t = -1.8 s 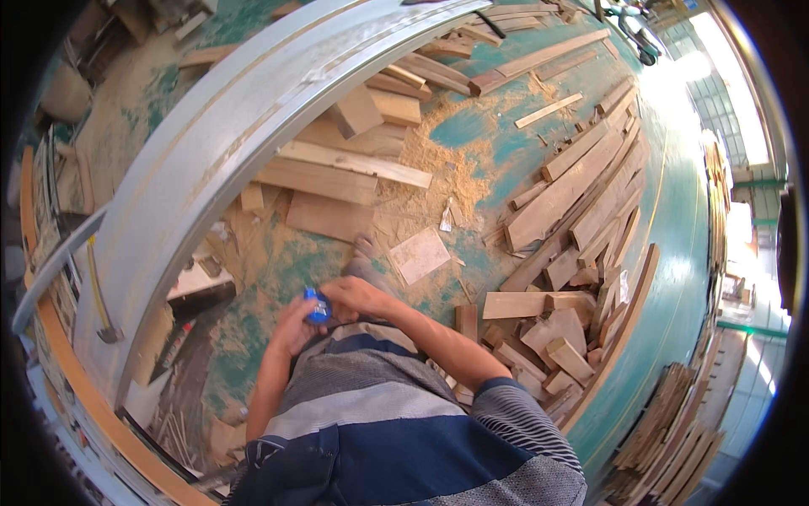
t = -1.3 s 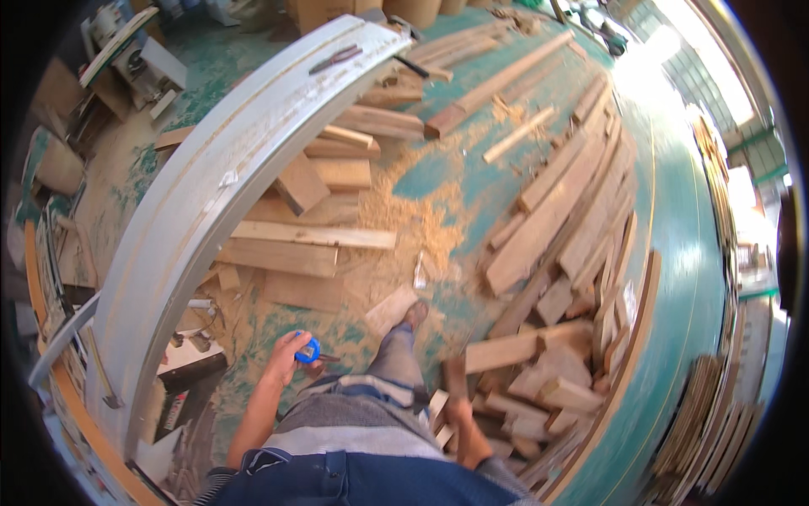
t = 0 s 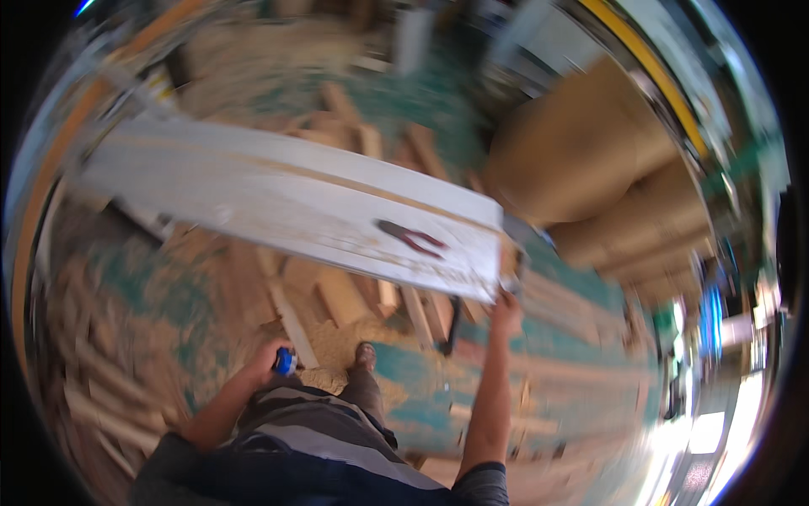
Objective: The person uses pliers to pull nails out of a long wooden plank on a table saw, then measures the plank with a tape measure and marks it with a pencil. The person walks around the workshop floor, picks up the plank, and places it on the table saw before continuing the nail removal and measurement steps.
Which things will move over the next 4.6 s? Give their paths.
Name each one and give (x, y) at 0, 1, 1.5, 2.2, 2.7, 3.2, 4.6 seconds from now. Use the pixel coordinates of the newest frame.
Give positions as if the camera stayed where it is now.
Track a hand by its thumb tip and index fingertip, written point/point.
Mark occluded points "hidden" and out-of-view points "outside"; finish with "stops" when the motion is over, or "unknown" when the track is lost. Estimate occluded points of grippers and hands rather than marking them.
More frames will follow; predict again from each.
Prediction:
blue tape measure: (284, 362) (267, 419) (212, 428) (133, 417) (73, 320) (50, 270) (77, 172)
red pencil: hidden hidden (186, 397) (87, 226) (68, 288) (51, 258) (79, 168)
left hand: (287, 341)/(292, 349) (249, 409)/(255, 406) (194, 419)/(200, 391) (124, 396)/(135, 396) (66, 303)/(73, 302) (44, 262)/(50, 262) (53, 175)/(51, 175)
right hand: (498, 298)/(500, 293) (442, 232)/(451, 216) (191, 418)/(194, 414) (90, 246)/(93, 246) (66, 301)/(69, 300) (46, 267)/(52, 266) (76, 170)/(82, 161)

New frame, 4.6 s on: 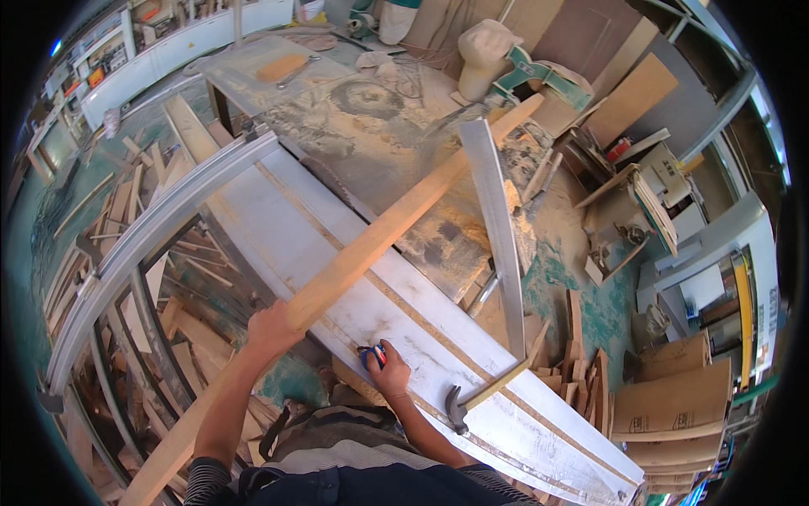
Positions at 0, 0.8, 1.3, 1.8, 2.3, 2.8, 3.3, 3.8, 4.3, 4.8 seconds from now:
blue tape measure: (372, 357) (372, 358) (373, 359) (375, 356) (378, 356) (376, 361) (370, 355) (311, 323) (247, 361) (212, 406)
red pencil: (380, 354) (378, 357) (382, 359) (386, 353) (389, 355) (385, 362) (382, 353) (330, 315) (269, 343) (367, 267)
long orange-brown wooden plank: (322, 291) (314, 312) (297, 288) (291, 292) (304, 285) (315, 297) (310, 314) (307, 313) (325, 303) (325, 303)
left hand: (301, 331)/(283, 313) (244, 402)/(229, 377) (245, 372)/(229, 326) (289, 327)/(274, 288) (287, 331)/(278, 296) (268, 364)/(261, 330) (231, 398)/(225, 366) (249, 363)/(240, 331) (261, 367)/(259, 349) (230, 417)/(233, 412)
right hand: (370, 354)/(383, 340) (371, 357)/(383, 343) (373, 357)/(385, 343) (376, 353)/(388, 339) (379, 354)/(390, 340) (375, 359)/(390, 346) (370, 352)/(382, 343) (310, 316)/(313, 307) (255, 355)/(255, 359) (342, 279)/(345, 283)

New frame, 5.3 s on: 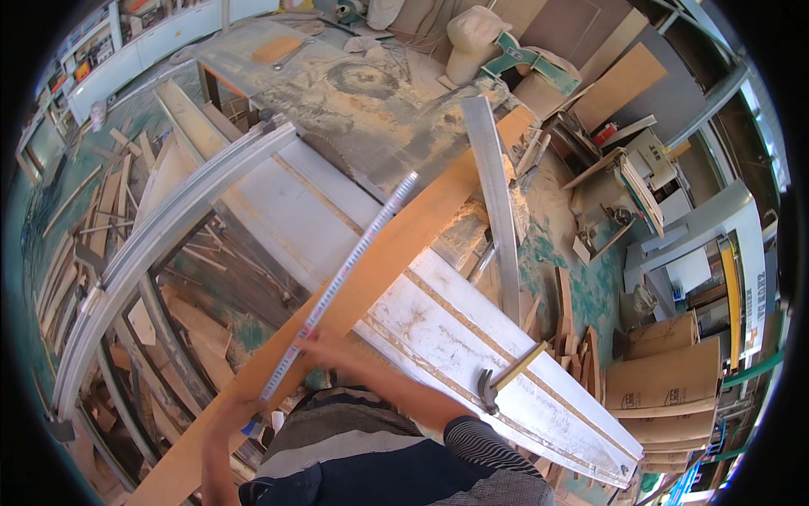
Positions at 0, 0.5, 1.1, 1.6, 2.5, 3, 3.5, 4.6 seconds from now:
blue tape measure: (250, 425) (241, 449) (311, 342) (301, 364) (295, 368) (276, 355) (275, 349) (278, 369)
red pencil: (311, 335) (430, 230) (399, 235) (446, 194) (461, 192) (410, 224) (420, 214) (412, 233)
left hand: (260, 406)/(262, 407) (248, 429)/(252, 434) (321, 313)/(316, 324) (308, 332)/(300, 339) (292, 342)/(287, 351) (280, 350)/(275, 353) stops
right hand: (298, 335)/(301, 335) (408, 229)/(407, 234) (383, 234)/(382, 244) (436, 195)/(440, 203) (445, 193)/(437, 201) (407, 212)/(394, 221) (410, 218)/(407, 216) (397, 228)/(388, 229)

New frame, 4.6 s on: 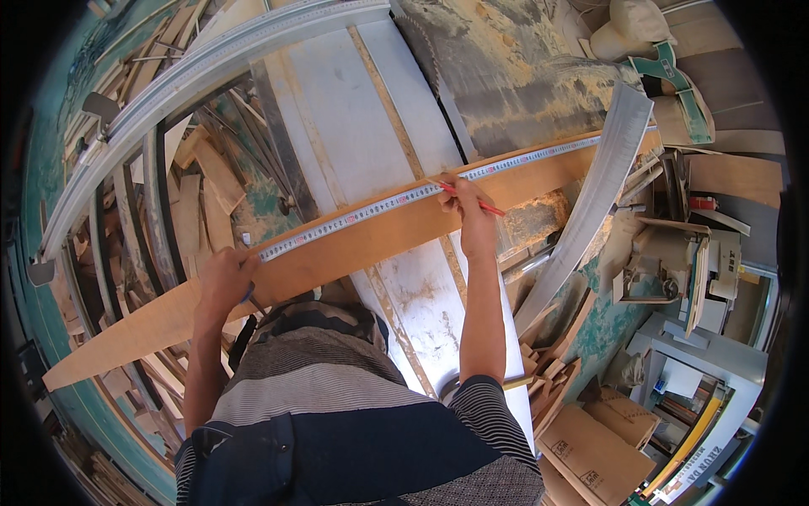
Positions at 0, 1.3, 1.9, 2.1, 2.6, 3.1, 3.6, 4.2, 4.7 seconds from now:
blue tape measure: (248, 281) (246, 283) (292, 325) (314, 313) (219, 357) (194, 453) (139, 402) (131, 347) (128, 343)
red pencil: (473, 200) (457, 197) (526, 244) (515, 232) (503, 170) (309, 208) (324, 240) (348, 184) (351, 185)
left hand: (254, 259)/(246, 263) (255, 258)/(246, 264) (311, 296)/(306, 299) (332, 287)/(325, 288) (223, 336)/(224, 337) (183, 433)/(185, 431) (136, 378)/(138, 383) (134, 310)/(131, 316) (136, 305)/(132, 311)
right hand: (458, 185)/(447, 179) (432, 189)/(431, 182) (498, 222)/(490, 219) (509, 215)/(496, 214) (478, 158)/(469, 163) (292, 216)/(296, 225) (302, 246)/(308, 253) (333, 204)/(345, 212) (336, 205)/(349, 210)

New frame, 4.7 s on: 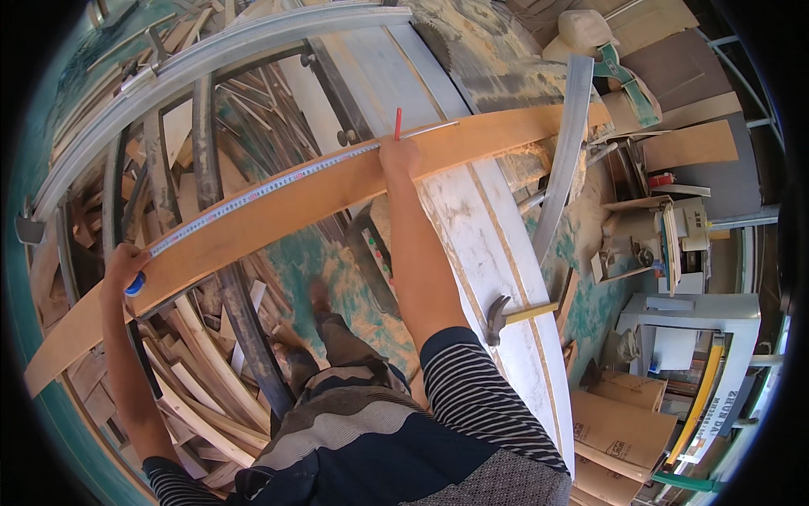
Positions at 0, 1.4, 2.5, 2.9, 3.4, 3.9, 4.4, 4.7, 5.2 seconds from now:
blue tape measure: (134, 283) (91, 326) (87, 331) (96, 325) (106, 309) (77, 334) stops
red pencil: (398, 124) (426, 121) (438, 122) (425, 125) (353, 140) (370, 136) (352, 137) (187, 152) (71, 291)
left hand: (145, 253)/(138, 264) (92, 297)/(91, 306) (86, 308)/(85, 313) (89, 307)/(88, 309) (92, 302)/(90, 303) (70, 324)/(67, 327) stops
right hand: (386, 139)/(392, 148) (406, 133)/(413, 141) (421, 130)/(426, 139) (411, 130)/(417, 147) (338, 149)/(345, 162) (350, 150)/(366, 144) (340, 149)/(350, 158) (174, 161)/(176, 168) (64, 302)/(67, 300)

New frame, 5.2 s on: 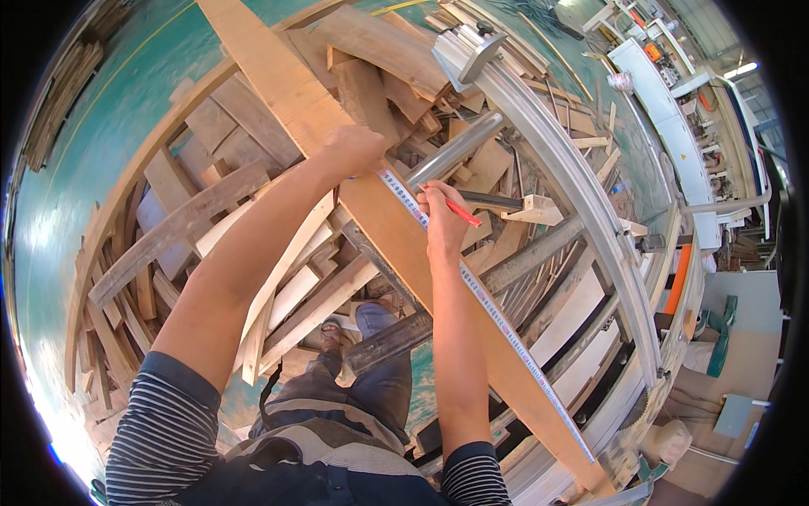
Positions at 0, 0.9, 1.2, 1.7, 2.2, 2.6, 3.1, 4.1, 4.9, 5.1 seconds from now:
blue tape measure: (359, 171) (338, 214) (253, 340) (262, 394) (355, 440) (389, 463) (346, 443) (434, 486) (524, 472) (520, 496)
red pencil: (455, 209) (431, 210) (465, 317) (495, 436) (441, 447) (423, 456) (460, 468) outside (519, 486) (520, 501)
left hand: (378, 168)/(366, 159) (341, 215)/(325, 212) (281, 332)/(277, 328) (278, 377)/(279, 367) (373, 421)/(375, 424) (406, 448)/(406, 444) (375, 416)/(370, 424) (463, 469)/(458, 468) (535, 463)/(533, 455) (533, 455)/(531, 443)
right hand: (434, 188)/(429, 183) (405, 196)/(404, 194) (449, 296)/(450, 286) (509, 423)/(519, 414) (434, 434)/(438, 418) (405, 451)/(410, 429) (465, 454)/(472, 446) outside/(501, 502) (518, 478)/(534, 469) (519, 493)/(527, 492)

